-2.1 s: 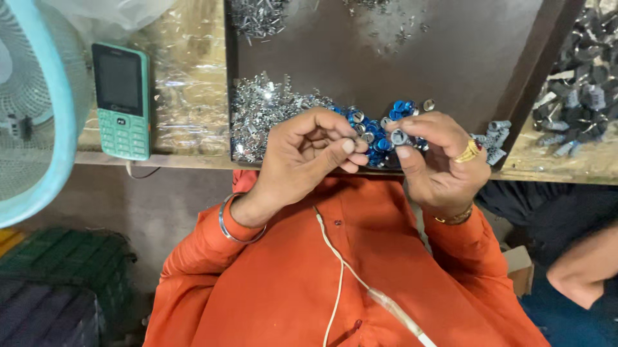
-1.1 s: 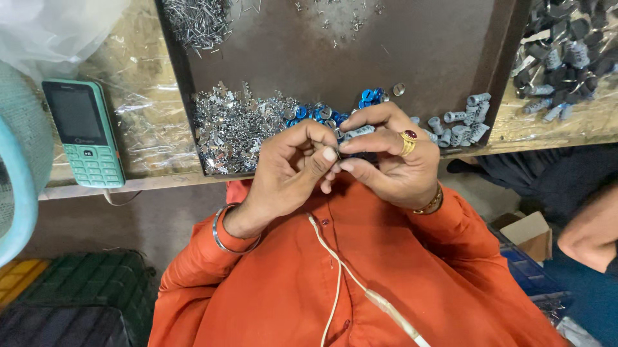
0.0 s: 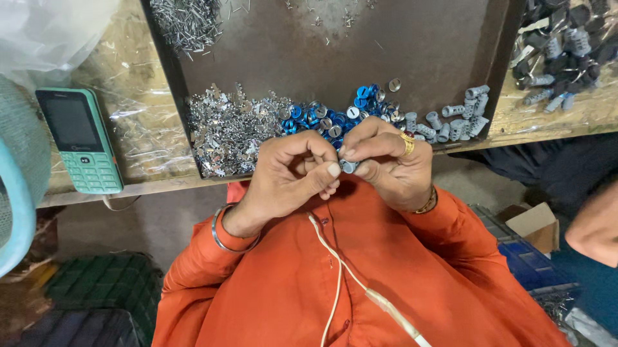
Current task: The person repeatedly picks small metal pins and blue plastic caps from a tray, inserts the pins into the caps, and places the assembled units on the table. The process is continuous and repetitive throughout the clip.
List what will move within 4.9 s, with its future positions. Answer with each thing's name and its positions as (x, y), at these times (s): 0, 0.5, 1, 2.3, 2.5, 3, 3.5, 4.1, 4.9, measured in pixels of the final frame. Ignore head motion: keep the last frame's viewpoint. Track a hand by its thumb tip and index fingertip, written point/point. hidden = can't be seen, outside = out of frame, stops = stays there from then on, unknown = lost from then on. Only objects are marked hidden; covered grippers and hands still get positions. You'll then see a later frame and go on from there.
grey lock cylinder: (348, 166) (342, 170) (337, 175) (377, 191) (376, 189) (373, 183) hidden hidden hidden
blue metal cap: (346, 167) hidden hidden (375, 196) (374, 194) (371, 188) hidden hidden hidden
bunch of black keys with grey cylinders: (560, 77) (560, 77) (560, 77) (560, 77) (545, 103) outside (477, 216) (572, 65) hidden
left hand: (333, 167)/(330, 171) (326, 157)/(322, 155) (331, 184)/(331, 170) (370, 197)/(385, 183) (371, 202)/(382, 188) (376, 194)/(379, 167) (408, 192)/(417, 165) (411, 210)/(399, 186) (270, 133)/(268, 123)
right hand: (357, 171)/(354, 158) (344, 158)/(347, 154) (378, 143)/(383, 125) (593, 107)/(596, 100) (542, 83)/(555, 77) outside (424, 191)/(427, 179) (545, 43)/(549, 38) (330, 16)/(333, 2)

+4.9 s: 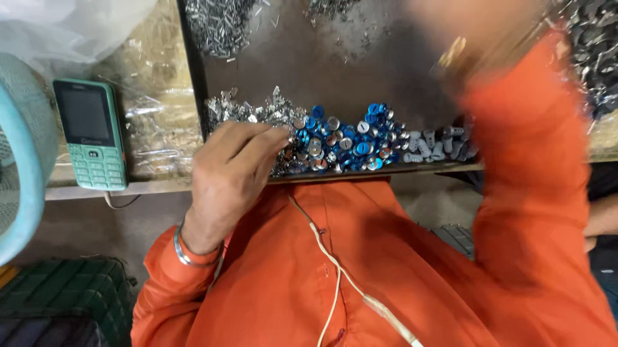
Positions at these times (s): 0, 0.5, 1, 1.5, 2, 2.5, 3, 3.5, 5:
small metal cap: hidden hidden (282, 141) (308, 150) (320, 161) (297, 159) (290, 146) (305, 152) (321, 176)
left hand: (282, 142)/(282, 132) (298, 157)/(286, 150) (276, 147)/(268, 141) (303, 148)/(307, 147) (314, 159)/(320, 156) (288, 155)/(292, 155) (284, 147)/(286, 146) (299, 151)/(298, 153) (318, 173)/(315, 176)
right hand: (351, 39)/(354, 26) (402, 25)/(410, 11) (467, 14)/(462, 18) (358, 126)/(358, 119) (331, 156)/(326, 151) (259, 19)/(257, 5) (275, 106)/(269, 98) (318, 161)/(323, 149) (330, 188)/(336, 177)

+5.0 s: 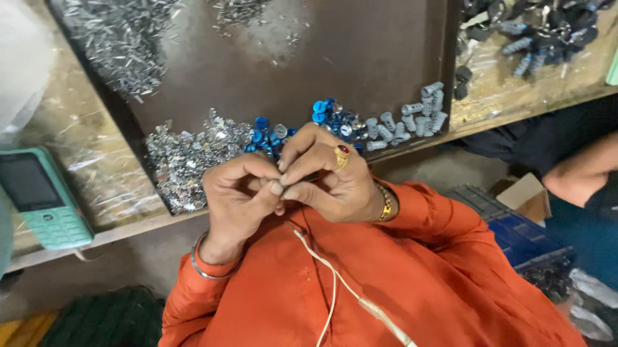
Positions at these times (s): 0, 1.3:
left hand: (281, 179)/(279, 183) (294, 184)/(287, 185)
right hand: (293, 193)/(295, 182) (313, 173)/(307, 159)

